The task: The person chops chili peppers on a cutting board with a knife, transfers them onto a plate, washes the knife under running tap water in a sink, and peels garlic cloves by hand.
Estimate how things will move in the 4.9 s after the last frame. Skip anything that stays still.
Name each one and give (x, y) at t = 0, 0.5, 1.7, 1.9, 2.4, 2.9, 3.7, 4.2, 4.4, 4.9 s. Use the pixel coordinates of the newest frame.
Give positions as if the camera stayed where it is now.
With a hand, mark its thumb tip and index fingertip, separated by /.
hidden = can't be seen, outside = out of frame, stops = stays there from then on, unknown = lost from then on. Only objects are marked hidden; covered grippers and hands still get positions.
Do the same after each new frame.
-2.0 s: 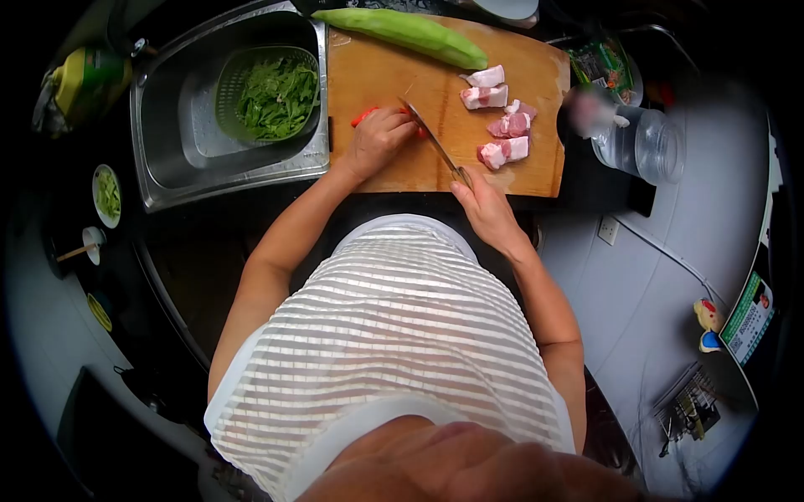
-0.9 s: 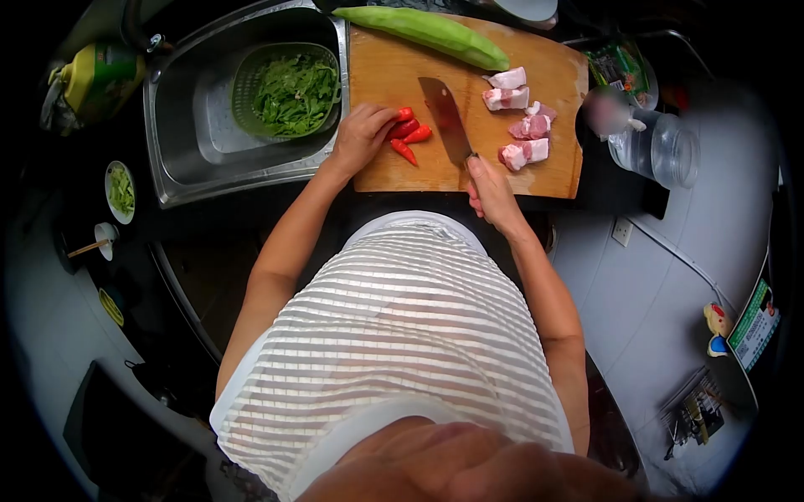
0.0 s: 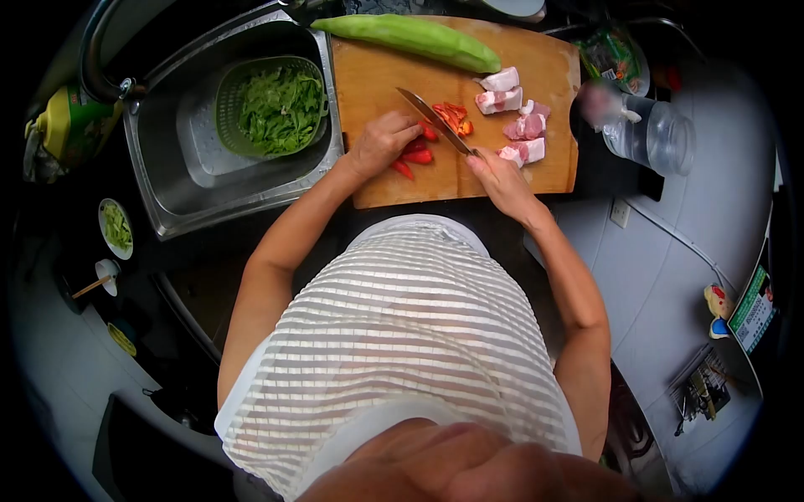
kitchen cleaver: (437, 123) (424, 126) (429, 133) (442, 142) (444, 133) (445, 174) (425, 150) (457, 151) (448, 173) (447, 145)
bunch of red chili peppers: (423, 137) (423, 139) (430, 137) (429, 138) (429, 141) (435, 133) (438, 130) (441, 136) (439, 134) (435, 139)
left hand: (412, 140)/(422, 129) (410, 141)/(418, 130) (409, 146)/(419, 137) (407, 146)/(417, 138) (411, 145)/(414, 134) (416, 171)/(427, 163) (419, 168)/(427, 162) (423, 170)/(425, 160) (429, 170)/(431, 161) (402, 171)/(397, 158)
right hand: (470, 159)/(473, 161) (454, 163)/(460, 164) (461, 168)/(467, 170) (475, 178)/(480, 184) (472, 166)/(476, 186) (475, 209)/(481, 209) (454, 183)/(461, 191) (484, 193)/(483, 195) (474, 210)/(479, 205) (472, 188)/(475, 197)

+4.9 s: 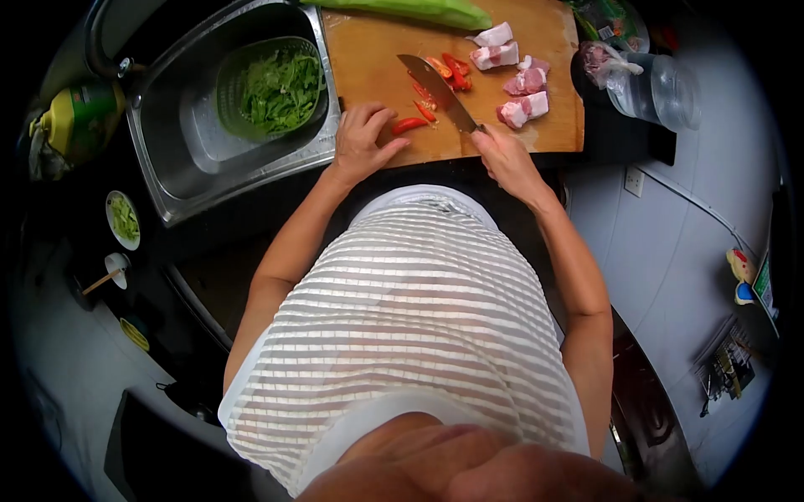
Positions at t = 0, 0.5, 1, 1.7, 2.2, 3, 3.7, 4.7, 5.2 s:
kitchen cleaver: (442, 97) (434, 131) (429, 128) (508, 117) (466, 105) (463, 91) (403, 77) (435, 72) (431, 72)
left hand: (399, 127)/(392, 114) (401, 131)/(412, 122) (401, 131)/(412, 121) (425, 119)/(474, 82) (439, 133)/(432, 76) (404, 87)/(403, 67) (405, 96)/(414, 76) (412, 85)/(419, 68) (415, 85)/(420, 68)
right hand: (472, 137)/(478, 150) (467, 162)/(475, 165) (465, 156)/(475, 164) (521, 161)/(501, 165) (487, 144)/(476, 149) (497, 132)/(494, 126) (443, 98)/(447, 91) (475, 90)/(485, 96) (470, 101)/(472, 91)

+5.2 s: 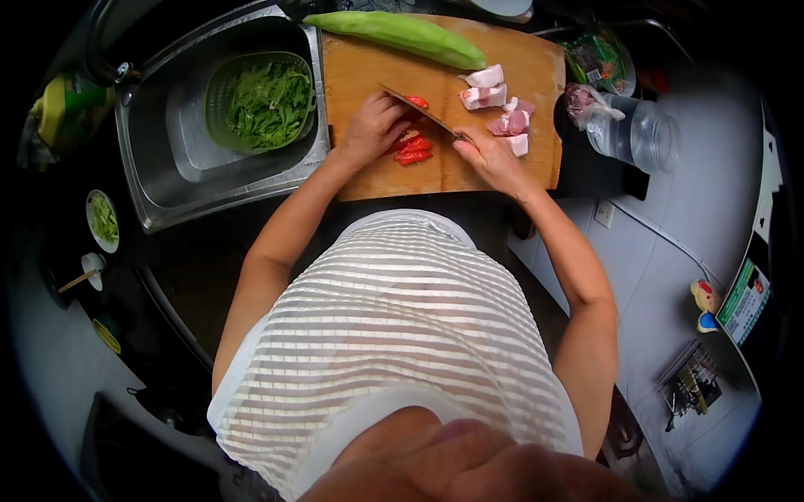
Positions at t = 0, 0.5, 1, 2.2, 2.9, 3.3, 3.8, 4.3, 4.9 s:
kitchen cleaver: (422, 112) (429, 127) (430, 125) (441, 141) (421, 132) (425, 119) (432, 130) (419, 127) (425, 131)
left hand: (405, 122)/(413, 107) (397, 129)/(407, 117) (401, 132)/(401, 112) (424, 159)/(426, 133) (422, 148)/(429, 122) (422, 149)/(426, 130) (422, 153)/(423, 137) (419, 148)/(430, 133) (422, 151)/(430, 133)
right hand: (457, 144)/(459, 133) (463, 156)/(472, 156) (465, 159)/(467, 156) (454, 184)/(447, 187) (441, 172)/(451, 160) (451, 156)/(455, 155) (456, 175)/(457, 165) (442, 169)/(450, 158) (446, 170)/(450, 166)

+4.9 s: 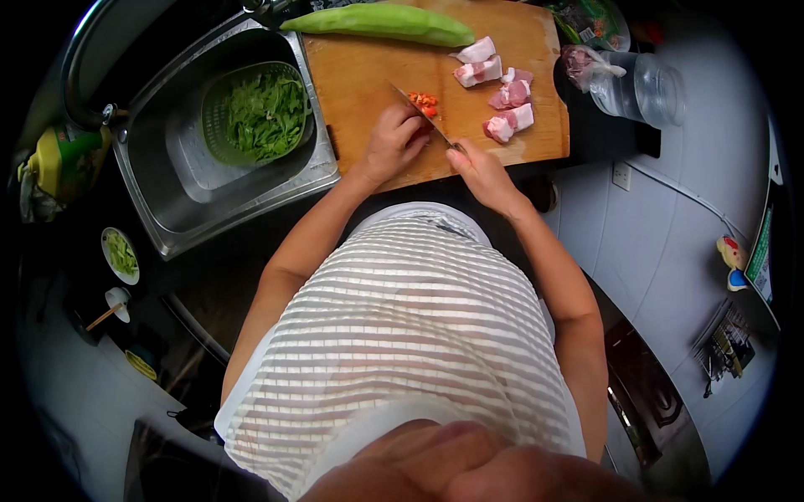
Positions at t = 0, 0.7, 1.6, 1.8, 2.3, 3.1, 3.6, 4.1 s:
kitchen cleaver: (423, 115) (422, 125) (429, 131) (420, 126) (428, 132) (423, 140) (418, 123) (421, 118)
left hand: (424, 137)/(429, 117) (417, 138)/(424, 121) (416, 136)/(416, 127) (416, 136)/(415, 127) (417, 136)/(413, 129) (409, 144)/(413, 130) (407, 142)/(409, 132) (406, 141)/(407, 133)
right hand: (452, 152)/(455, 147) (448, 163)/(455, 153) (458, 167)/(459, 164) (445, 162)/(449, 161) (460, 169)/(466, 178) (450, 176)/(452, 169) (450, 164)/(451, 168) (454, 159)/(460, 171)

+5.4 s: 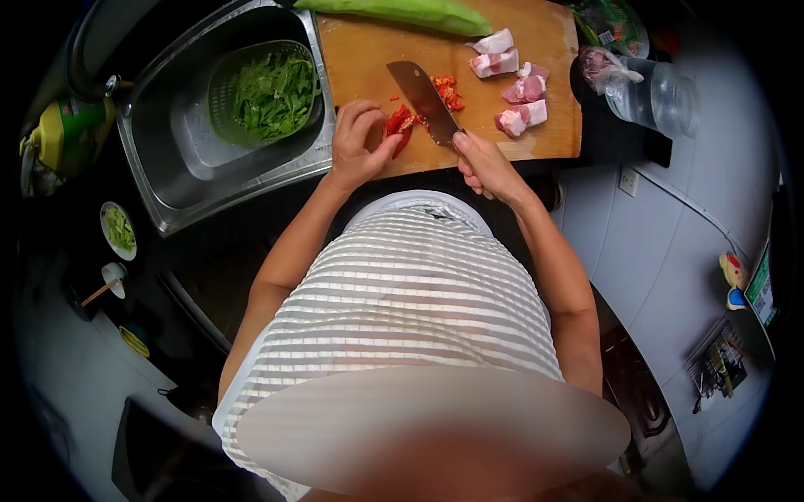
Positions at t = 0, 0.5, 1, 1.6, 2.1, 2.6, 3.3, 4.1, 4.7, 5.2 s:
kitchen cleaver: (426, 105) (426, 112) (407, 118) (406, 119) (409, 121) (416, 131) (416, 122) (426, 131) (419, 130) (408, 110)
left hand: (399, 139)/(389, 118) (409, 139)/(412, 123) (406, 135)/(414, 121) (405, 135)/(411, 122) (406, 136)/(409, 124) (402, 143)/(400, 127) (403, 134)/(404, 124) (409, 142)/(407, 121) (407, 137)/(406, 128) (407, 138)/(403, 130)
right hand: (457, 136)/(454, 154) (456, 157)/(457, 165) (437, 154)/(445, 145) (435, 153)/(445, 147) (435, 156)/(444, 153) (447, 173)/(450, 163) (445, 156)/(453, 155) (453, 167)/(456, 164) (448, 166)/(452, 168) (442, 150)/(447, 161)

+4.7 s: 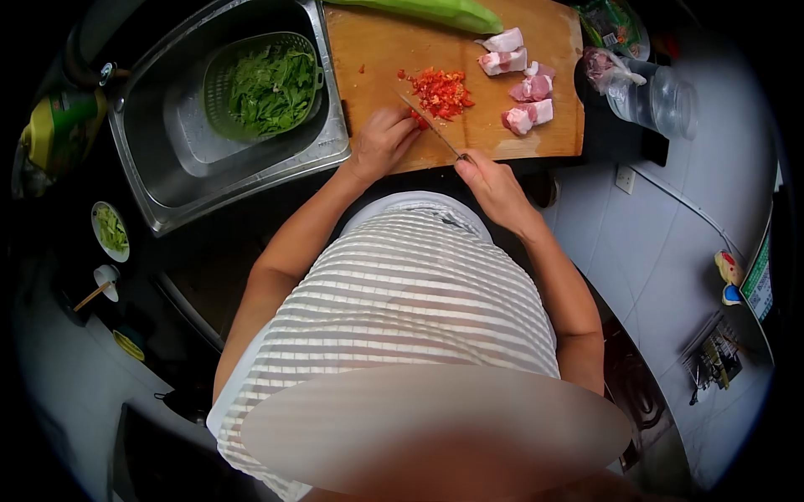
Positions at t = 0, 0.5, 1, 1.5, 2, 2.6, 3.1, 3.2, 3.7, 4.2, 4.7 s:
kitchen cleaver: (431, 127) (420, 106) (420, 102) (418, 133) (434, 106) (413, 127) (406, 123) (406, 118) (407, 133) stops
left hand: (416, 133)/(416, 124) (416, 134)/(413, 126) (418, 135)/(414, 123) (409, 139)/(410, 129) (419, 149)/(416, 133) (412, 140)/(413, 129) (413, 140)/(410, 135) (412, 141)/(410, 135) (404, 144)/(406, 136) stops
right hand: (462, 164)/(463, 165) (455, 147)/(458, 158) (452, 140)/(456, 157) (447, 170)/(452, 166) (461, 154)/(460, 166) (443, 165)/(449, 162) (436, 160)/(445, 164) (439, 156)/(448, 160) (437, 170)/(443, 164) (438, 166)/(444, 169) (439, 171)/(446, 174)

